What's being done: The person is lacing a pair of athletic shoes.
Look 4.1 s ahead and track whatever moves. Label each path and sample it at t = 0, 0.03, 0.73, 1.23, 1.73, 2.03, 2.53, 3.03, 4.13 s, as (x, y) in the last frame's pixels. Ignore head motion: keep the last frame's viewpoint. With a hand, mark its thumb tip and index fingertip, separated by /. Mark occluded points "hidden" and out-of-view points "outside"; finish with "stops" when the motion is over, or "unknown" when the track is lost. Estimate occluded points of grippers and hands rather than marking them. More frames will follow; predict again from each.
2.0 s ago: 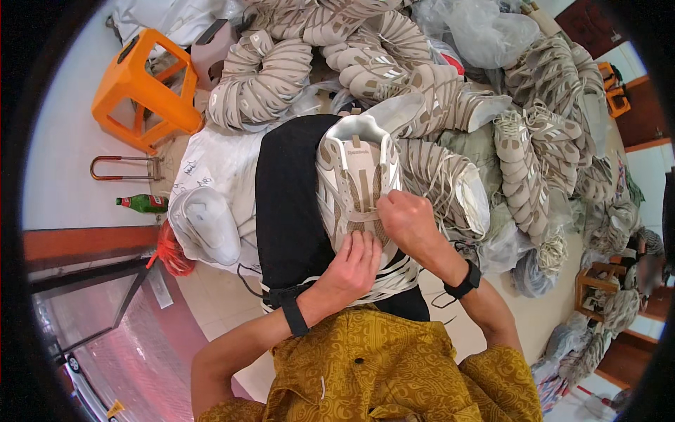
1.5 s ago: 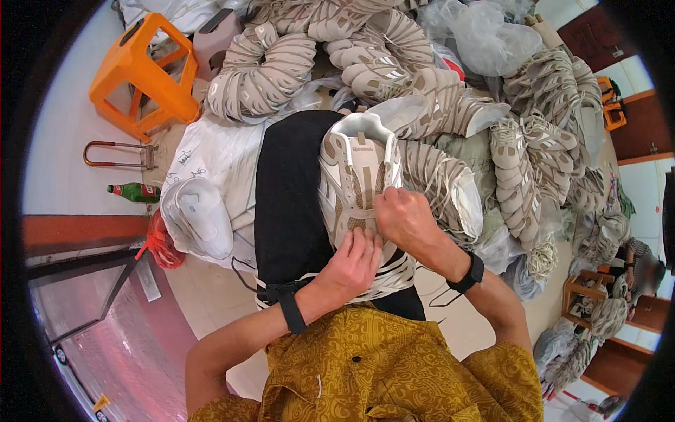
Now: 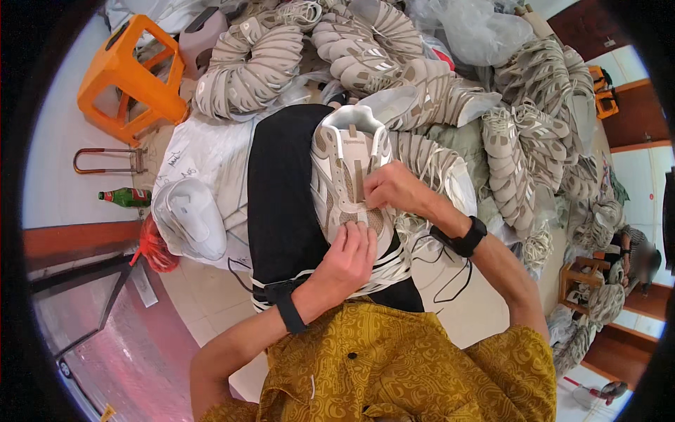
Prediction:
beige and white sneaker upper: (351, 179) (351, 178) (350, 178) (352, 177) (352, 180) (353, 180) (352, 177) (354, 181) (371, 183)
flat off-white shoelace: (354, 207) (354, 206) (352, 207) (350, 208) (359, 198) (357, 201) (357, 196) (355, 199) (318, 216)
right hand: (373, 205)/(379, 201) (373, 206)/(377, 201) (368, 198)/(369, 195) (363, 200)/(359, 191) (362, 200)/(361, 192) (361, 203)/(363, 193) (355, 204)/(358, 192) (361, 206)/(360, 192) (334, 231)/(340, 226)

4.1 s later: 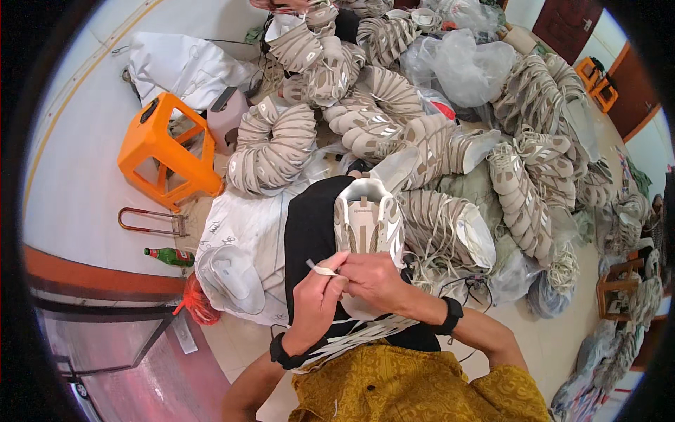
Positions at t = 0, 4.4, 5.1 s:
flat off-white shoelace: (328, 272) (364, 257) (353, 260)
left hand: (341, 279)/(344, 256) (311, 234)/(318, 229) (343, 261)/(341, 258)
right hand: (340, 282)/(345, 279) (495, 210)/(483, 207) (363, 263)/(355, 242)

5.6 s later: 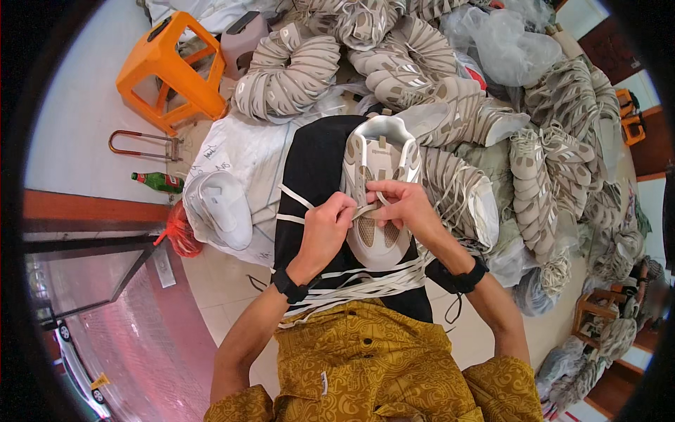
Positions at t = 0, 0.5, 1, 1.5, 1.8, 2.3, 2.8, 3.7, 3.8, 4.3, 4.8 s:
flat off-white shoelace: (367, 208) (375, 205) (362, 208) (361, 209) (361, 211) (363, 214) (377, 205) (392, 219) (395, 218) (401, 222) (401, 216)
left hand: (351, 208)/(351, 208) (360, 212)/(365, 204) (348, 211)/(350, 195) (344, 216)/(347, 200) (351, 212)/(348, 200) (351, 215)/(350, 204) (370, 205)/(365, 204) (388, 209)/(381, 208) (391, 207)/(384, 208) (398, 205)/(398, 201) (396, 212)/(396, 204)
right hand: (377, 215)/(367, 187) (373, 219)/(366, 190) (378, 201)/(373, 193) (369, 204)/(360, 192) (369, 206)/(360, 199) (367, 209)/(362, 201) (384, 197)/(379, 190) (405, 221)/(404, 225) (407, 220)/(406, 223) (408, 231)/(410, 230) (407, 224)/(411, 224)

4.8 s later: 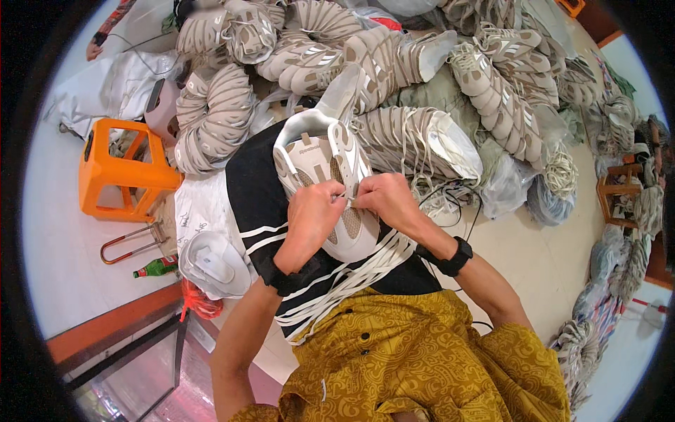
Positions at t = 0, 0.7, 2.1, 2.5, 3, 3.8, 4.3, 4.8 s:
flat off-white shoelace: (348, 200) (349, 200) (345, 201) (365, 195) (342, 203) stops
right hand: (356, 206)/(363, 202) (355, 205)/(360, 201) (357, 204)/(362, 201) (376, 167)/(385, 168) (355, 197)/(354, 193) (361, 204)/(360, 196) (357, 196)/(357, 192) (361, 198)/(364, 196)

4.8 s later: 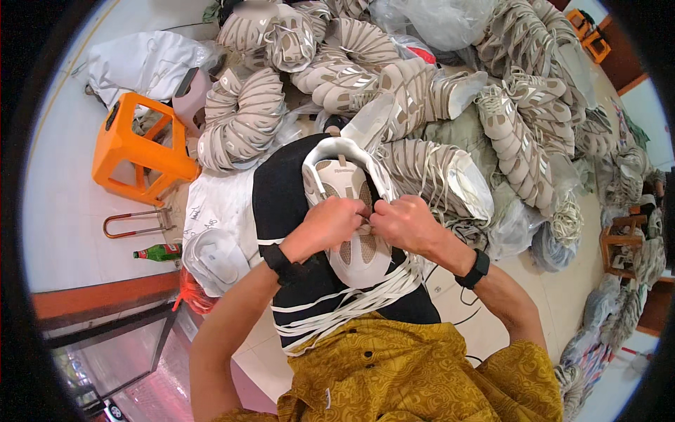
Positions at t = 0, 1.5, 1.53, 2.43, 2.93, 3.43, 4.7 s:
flat off-white shoelace: (365, 227) (358, 225) (358, 225) (352, 220) (358, 222) (355, 206) (350, 225)
left hand: (357, 216)/(361, 217) (349, 208)/(353, 205) (349, 207)/(353, 205) (346, 208)/(354, 205) (352, 214)/(358, 210) (347, 200)/(346, 200) (374, 286)/(378, 257)
right hand: (380, 226)/(384, 224) (356, 204)/(357, 205) (356, 205)/(356, 204) (356, 211)/(344, 193) (358, 216)/(346, 193) (354, 212)/(351, 186) (346, 110)/(356, 113)

